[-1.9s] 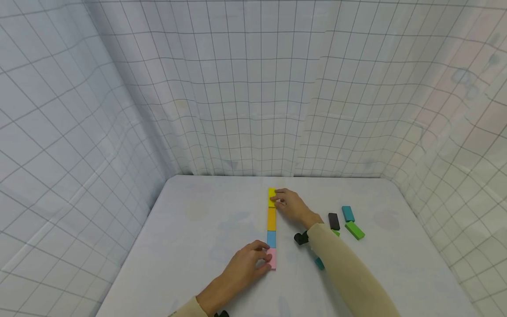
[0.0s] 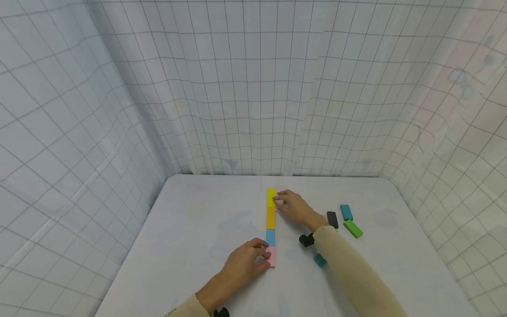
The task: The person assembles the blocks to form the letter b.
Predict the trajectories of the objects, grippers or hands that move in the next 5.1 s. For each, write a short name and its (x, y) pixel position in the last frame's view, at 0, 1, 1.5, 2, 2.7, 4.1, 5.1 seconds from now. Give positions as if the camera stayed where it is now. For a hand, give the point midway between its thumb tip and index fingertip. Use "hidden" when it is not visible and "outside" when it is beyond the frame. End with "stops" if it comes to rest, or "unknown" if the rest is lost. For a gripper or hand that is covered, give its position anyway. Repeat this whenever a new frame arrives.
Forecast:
right hand: (267, 203) (282, 208) (295, 210) (307, 211) (317, 216) (318, 217) (313, 214)

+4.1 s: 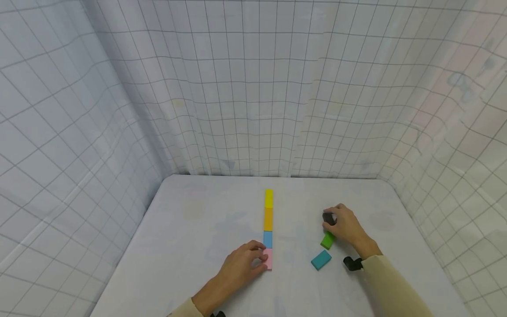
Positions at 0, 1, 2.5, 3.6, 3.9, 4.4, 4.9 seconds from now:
black block: (329, 219) (324, 216) (314, 216) (302, 217) (300, 218) (297, 221) (294, 222)
right hand: (316, 218) (311, 215) (302, 214) (291, 216) (287, 218) (285, 221) (282, 221)

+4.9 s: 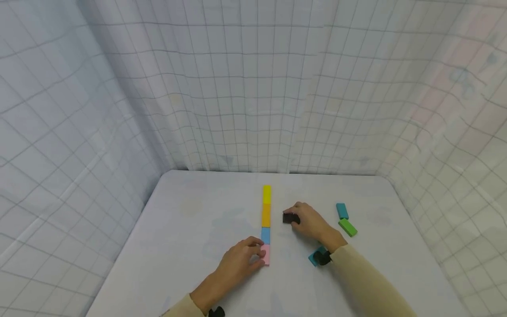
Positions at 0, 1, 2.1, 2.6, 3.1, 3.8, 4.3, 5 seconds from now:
black block: (292, 218) (281, 216) stops
right hand: (280, 218) (271, 216) (268, 216) (268, 216) (269, 215) (276, 216) (282, 218) (295, 220)

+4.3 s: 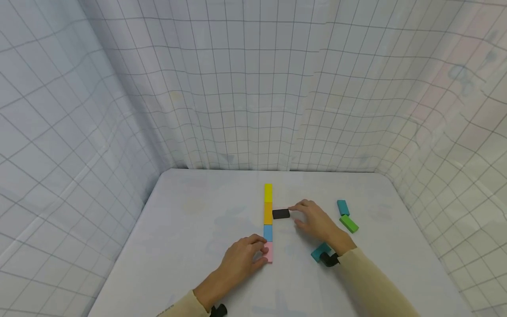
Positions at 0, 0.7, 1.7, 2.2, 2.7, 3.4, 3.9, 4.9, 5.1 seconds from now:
green block: (331, 228) (331, 228) (331, 228) (328, 232) (325, 230) (323, 229) (319, 228) (309, 222) (307, 221)
right hand: (284, 216) (297, 218) (314, 231) (316, 233) (313, 232) (311, 231) (307, 229) (297, 224) (295, 222)

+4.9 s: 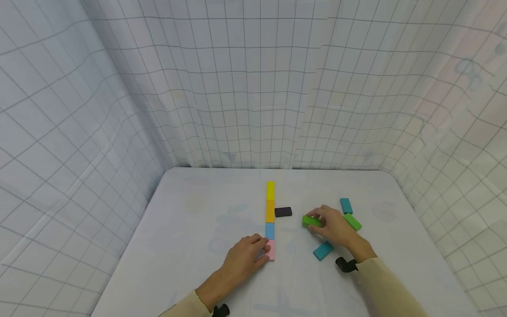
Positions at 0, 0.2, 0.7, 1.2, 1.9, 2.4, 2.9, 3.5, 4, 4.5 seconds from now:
green block: (312, 221) (310, 220) (307, 218) (304, 216) stops
right hand: (300, 222) (298, 221) (297, 218) (295, 216) (292, 216) stops

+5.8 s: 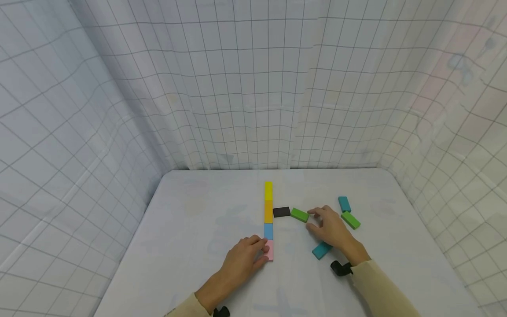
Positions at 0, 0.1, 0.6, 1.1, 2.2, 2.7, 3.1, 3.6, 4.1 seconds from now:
right hand: (300, 220) (301, 220) (305, 230) (306, 243) (306, 247) (306, 247) (307, 246) stops

